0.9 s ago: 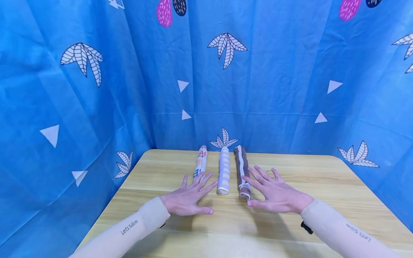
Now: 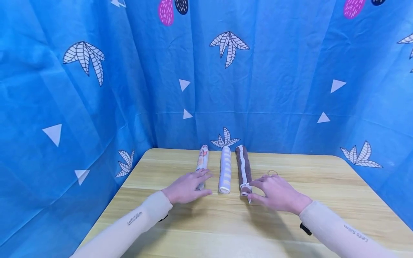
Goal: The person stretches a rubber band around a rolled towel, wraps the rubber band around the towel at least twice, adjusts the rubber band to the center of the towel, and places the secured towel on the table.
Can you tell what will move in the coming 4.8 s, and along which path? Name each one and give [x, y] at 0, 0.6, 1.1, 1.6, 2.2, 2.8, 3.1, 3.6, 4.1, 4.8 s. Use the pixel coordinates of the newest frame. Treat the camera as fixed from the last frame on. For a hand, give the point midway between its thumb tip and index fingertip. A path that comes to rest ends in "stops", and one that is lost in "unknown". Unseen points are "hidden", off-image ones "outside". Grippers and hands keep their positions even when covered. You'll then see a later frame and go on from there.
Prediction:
white printed rolled towel: [202, 166] [201, 172] [200, 172] [201, 172] [198, 173] [197, 170] [198, 170] [201, 170] [206, 172] [215, 177]
left hand: [210, 184] [199, 161] [201, 162] [201, 161] [200, 160] [201, 156] [204, 156] [208, 160] [212, 166] [217, 174]
right hand: [247, 192] [247, 192] [249, 194] [251, 194] [250, 197] [248, 201] [248, 201] [250, 202] [259, 200] [270, 193]

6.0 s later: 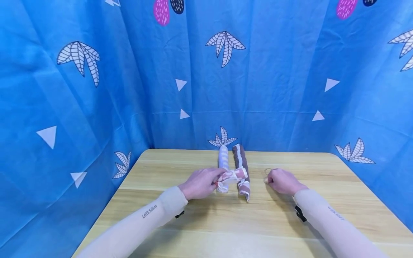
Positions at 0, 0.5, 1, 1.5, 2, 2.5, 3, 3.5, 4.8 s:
thin rubber band: [268, 180] [266, 181] [268, 185] [266, 189] [263, 203] [260, 196] [261, 192] [257, 198] [250, 187]
right hand: [267, 185] [265, 184] [264, 190] [263, 192] [258, 202] [253, 195] [256, 193] [256, 198] [246, 185]

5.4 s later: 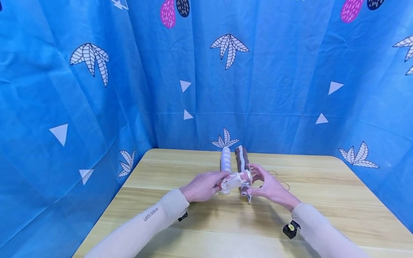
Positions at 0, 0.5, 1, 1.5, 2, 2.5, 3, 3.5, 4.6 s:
white printed rolled towel: [221, 185] [225, 185] [229, 189] [229, 188] [229, 191] [229, 191] [230, 190] [216, 193] [217, 204]
thin rubber band: [250, 180] [245, 179] [244, 183] [245, 185] [245, 187] [239, 188] [235, 187] [232, 182] [242, 179]
left hand: [225, 182] [230, 185] [236, 190] [235, 188] [236, 191] [234, 189] [237, 186] [228, 175] [230, 181]
right hand: [245, 178] [239, 177] [237, 182] [239, 184] [239, 186] [234, 188] [230, 185] [232, 189] [242, 171]

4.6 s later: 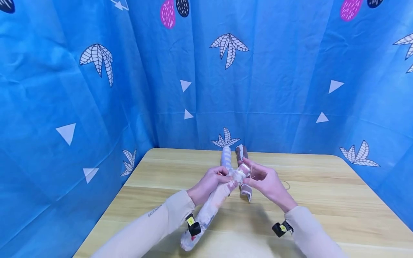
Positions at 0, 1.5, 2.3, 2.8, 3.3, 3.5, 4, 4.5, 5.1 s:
white printed rolled towel: [216, 201] [225, 186] [228, 189] [226, 188] [218, 200] [223, 195] [222, 192] [223, 192] [225, 190]
thin rubber band: [241, 176] [238, 180] [240, 181] [236, 181] [238, 184] stops
left hand: [229, 179] [235, 182] [234, 192] [231, 191] [234, 192] [234, 192] [234, 192] [238, 187] [238, 189]
right hand: [241, 169] [236, 178] [237, 180] [235, 177] [235, 181] [239, 179] [239, 179] [238, 178] [239, 183]

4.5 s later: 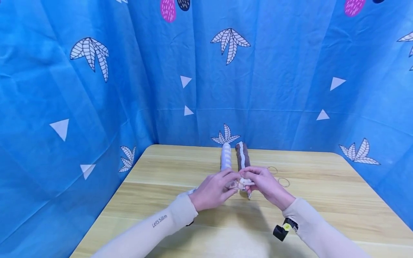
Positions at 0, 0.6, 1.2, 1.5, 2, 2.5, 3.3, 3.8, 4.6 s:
left hand: [238, 185] [239, 186] [234, 192] [234, 194] [231, 189] [234, 185] [234, 187] [241, 185] [237, 189]

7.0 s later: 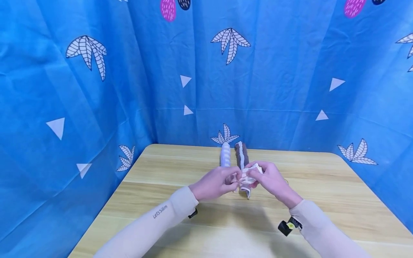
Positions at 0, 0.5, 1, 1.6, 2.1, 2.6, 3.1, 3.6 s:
white printed rolled towel: [226, 183] [222, 191] [225, 185] [226, 186] [225, 187] [225, 188] [222, 189] [220, 187]
thin rubber band: [241, 178] [238, 178] [242, 176] [242, 176] [240, 177] [242, 178] [236, 179] [231, 183]
right hand: [244, 172] [239, 177] [242, 172] [241, 172] [240, 173] [243, 176] [240, 172] [237, 181]

